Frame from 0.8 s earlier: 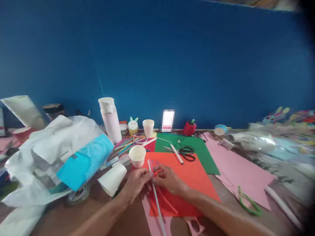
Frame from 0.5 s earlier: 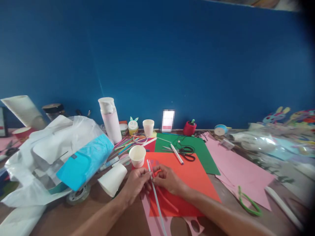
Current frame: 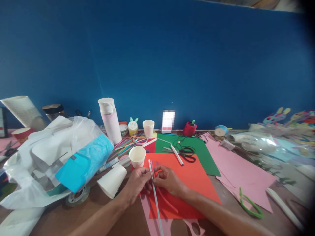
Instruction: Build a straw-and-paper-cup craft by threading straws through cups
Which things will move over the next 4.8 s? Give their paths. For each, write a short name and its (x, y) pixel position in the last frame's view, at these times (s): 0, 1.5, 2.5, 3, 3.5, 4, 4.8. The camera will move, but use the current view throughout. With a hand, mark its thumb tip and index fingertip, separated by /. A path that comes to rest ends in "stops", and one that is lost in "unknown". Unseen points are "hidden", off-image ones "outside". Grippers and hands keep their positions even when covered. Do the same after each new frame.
left hand: (153, 171)/(151, 179) (158, 178)/(155, 184) (158, 176)/(159, 185) (160, 178)/(158, 187) stops
right hand: (153, 180)/(154, 173) (160, 165)/(161, 167) (158, 166)/(159, 166) (157, 167)/(158, 166) stops

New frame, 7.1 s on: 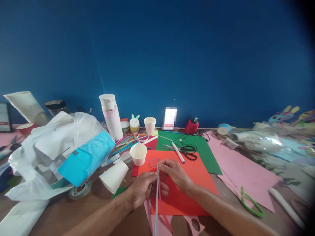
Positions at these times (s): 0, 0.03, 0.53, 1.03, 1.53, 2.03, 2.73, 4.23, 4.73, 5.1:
white straw: (157, 199) (157, 199) (155, 199) (155, 199) (152, 199) (150, 199) (146, 200) (149, 200) (160, 198) (162, 200)
red straw: (161, 202) (161, 202) (157, 205) (157, 205) (155, 205) (152, 205) (149, 205) (150, 206) (164, 196) (166, 194)
left hand: (159, 173)/(164, 178) (159, 173)/(164, 178) (158, 174)/(163, 178) (157, 173)/(163, 177) (156, 173)/(162, 176) (156, 172)/(161, 177) (155, 172)/(160, 177) (155, 172)/(161, 176) (156, 172)/(158, 168) (142, 167)/(143, 159)
right hand: (159, 165)/(160, 170) (159, 165)/(160, 170) (159, 164)/(160, 168) (159, 165)/(159, 169) (159, 164)/(159, 169) (159, 165)/(159, 168) (160, 164)/(158, 168) (159, 164)/(158, 167) (164, 157)/(167, 164) (169, 159)/(171, 164)

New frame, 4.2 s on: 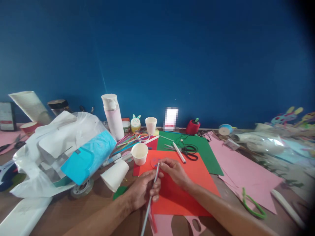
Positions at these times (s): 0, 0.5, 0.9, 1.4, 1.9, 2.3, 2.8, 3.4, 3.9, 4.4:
white straw: (150, 199) (161, 197) (163, 198) (163, 199) (165, 199) (169, 198) stops
red straw: (151, 205) (165, 195) (167, 193) (167, 192) (172, 187) (172, 193) stops
white paper cup with punched hole: (115, 176) (115, 176) (115, 176) (120, 175) (129, 187) (143, 184) (143, 176) (149, 183) (149, 181) (144, 187)
white marker pen: (179, 153) (179, 153) (179, 153) (179, 153) (179, 153) (179, 153) (179, 153) (178, 148) (172, 156) (171, 152)
left hand: (156, 172)/(162, 175) (157, 172)/(159, 167) (143, 167)/(144, 158) (127, 172)/(122, 152) (136, 188)/(139, 171) (152, 182)/(153, 163) (149, 170)/(148, 156) (149, 172)/(154, 163) (148, 169)/(154, 159) (150, 173)/(154, 165)
right hand: (160, 164)/(159, 167) (165, 157)/(168, 164) (170, 159)/(172, 164) (169, 161)/(170, 164) (168, 159)/(167, 161) (168, 158)/(166, 160) (175, 151)/(173, 152) (180, 150)/(182, 152) (171, 156)/(175, 158) (172, 153)/(172, 151)

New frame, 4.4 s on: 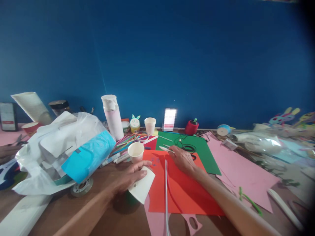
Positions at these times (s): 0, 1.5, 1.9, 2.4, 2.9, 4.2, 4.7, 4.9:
white paper cup with punched hole: (142, 185) (144, 186) (145, 188) (143, 188) (144, 196) stops
white marker pen: (166, 150) (149, 146) (165, 160) (158, 164) (158, 165) (160, 158) (162, 164) (162, 165)
left hand: (148, 172)/(152, 164) (150, 170)/(152, 171) (149, 166)/(153, 167) (149, 159)/(147, 166) (155, 168)/(157, 164) (149, 170)/(150, 167) (149, 168)/(147, 165) (148, 167)/(147, 164)
right hand: (170, 152)/(170, 151) (151, 147)/(153, 148) (164, 161)/(163, 161) (158, 165)/(155, 162) (158, 167)/(153, 163) (163, 162)/(160, 158) (164, 166)/(163, 165) (164, 167)/(164, 167)

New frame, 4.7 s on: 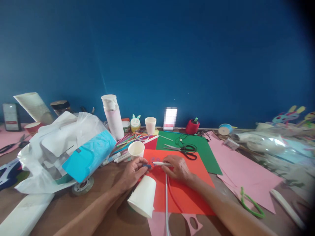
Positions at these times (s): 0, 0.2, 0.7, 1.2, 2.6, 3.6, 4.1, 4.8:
white paper cup with punched hole: (143, 196) (143, 196) (143, 196) (143, 196) (143, 196) (143, 193) (145, 192) (150, 185)
white marker pen: (161, 164) (161, 165) (159, 167) (158, 168) (172, 152) (174, 154) stops
black-handled scissors: (185, 151) (185, 151) (185, 151) (185, 151) (185, 151) (179, 147) (175, 149) (169, 154)
left hand: (148, 168)/(147, 164) (148, 167)/(147, 164) (150, 168)/(148, 165) (150, 170)/(150, 167) (151, 175)/(151, 170) (148, 178)/(152, 170) (145, 177)/(153, 167) (142, 174)/(151, 165)
right hand: (164, 166)/(163, 164) (164, 167)/(164, 166) (163, 169)/(163, 167) (160, 170)/(160, 168) (173, 151)/(173, 151) (182, 147)/(183, 148) (175, 148)/(175, 147) (172, 147)/(169, 150)

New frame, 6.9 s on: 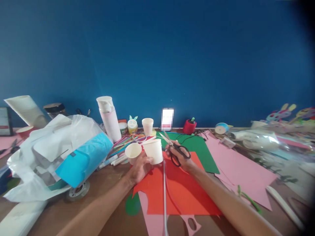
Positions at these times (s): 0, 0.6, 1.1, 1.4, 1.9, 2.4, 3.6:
white paper cup with punched hole: (153, 151) (150, 148) (149, 146) stops
black-handled scissors: (175, 149) (177, 151) (179, 149) (181, 150) (173, 160) (168, 159) (169, 151)
left hand: (153, 159)/(157, 147) (149, 151)/(156, 147) (147, 148)/(152, 144) (146, 146)/(149, 140) (147, 145)/(152, 141) (148, 145)/(148, 138) (148, 142)/(149, 137)
right hand: (172, 148)/(169, 145) (173, 148)/(168, 146) (175, 147)/(170, 157) (176, 148)/(170, 148) (171, 158)/(167, 156) (169, 158)/(166, 157) (167, 153)/(169, 161)

